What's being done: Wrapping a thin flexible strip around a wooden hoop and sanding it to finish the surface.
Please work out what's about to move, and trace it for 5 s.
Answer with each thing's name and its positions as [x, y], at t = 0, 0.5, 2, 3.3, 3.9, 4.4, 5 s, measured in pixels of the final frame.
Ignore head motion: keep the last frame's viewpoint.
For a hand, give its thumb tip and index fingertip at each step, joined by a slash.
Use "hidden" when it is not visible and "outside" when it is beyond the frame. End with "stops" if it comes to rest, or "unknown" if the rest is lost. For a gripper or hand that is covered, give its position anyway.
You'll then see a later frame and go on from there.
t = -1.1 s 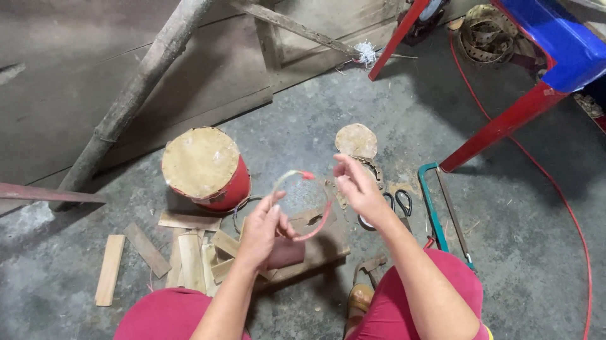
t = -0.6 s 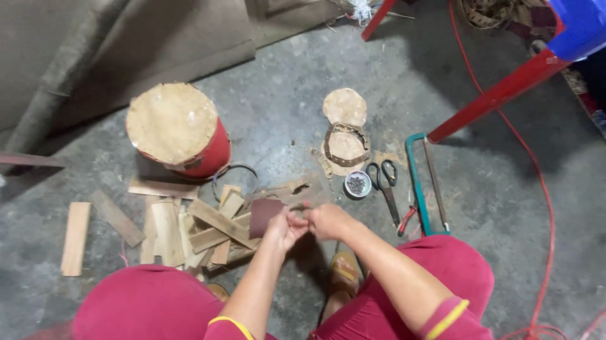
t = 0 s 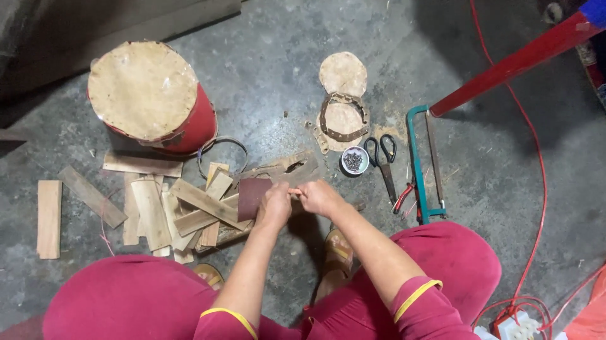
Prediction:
thin wooden hoop with red wrapping: [296, 194] [307, 184] [301, 224] [258, 232] [264, 235] [239, 233] [253, 242]
left hand: [285, 196]/[288, 196] [266, 170]/[275, 166] [255, 199]/[299, 184] [260, 265]/[245, 167] [261, 284]/[248, 170] [225, 266]/[216, 165] [256, 316]/[226, 172]
right hand: [301, 197]/[303, 201] [314, 168]/[309, 162] [325, 185]/[298, 183] [244, 287]/[238, 275] [250, 290]/[245, 281] [279, 288]/[275, 265] [253, 299]/[256, 294]

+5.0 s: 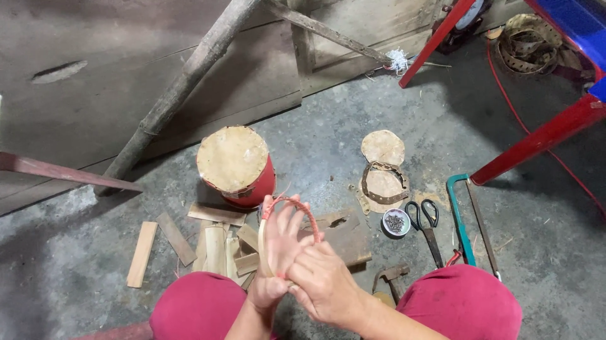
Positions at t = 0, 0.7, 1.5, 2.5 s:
thin wooden hoop with red wrapping: [289, 239] [304, 243] [310, 251] [289, 253]
left hand: [288, 285]/[273, 191] [272, 295]/[293, 196] [259, 332]/[309, 213] [275, 289]/[290, 204]
right hand: [286, 282]/[289, 281] [290, 287]/[284, 287] [293, 302]/[287, 301] [335, 234]/[319, 222]

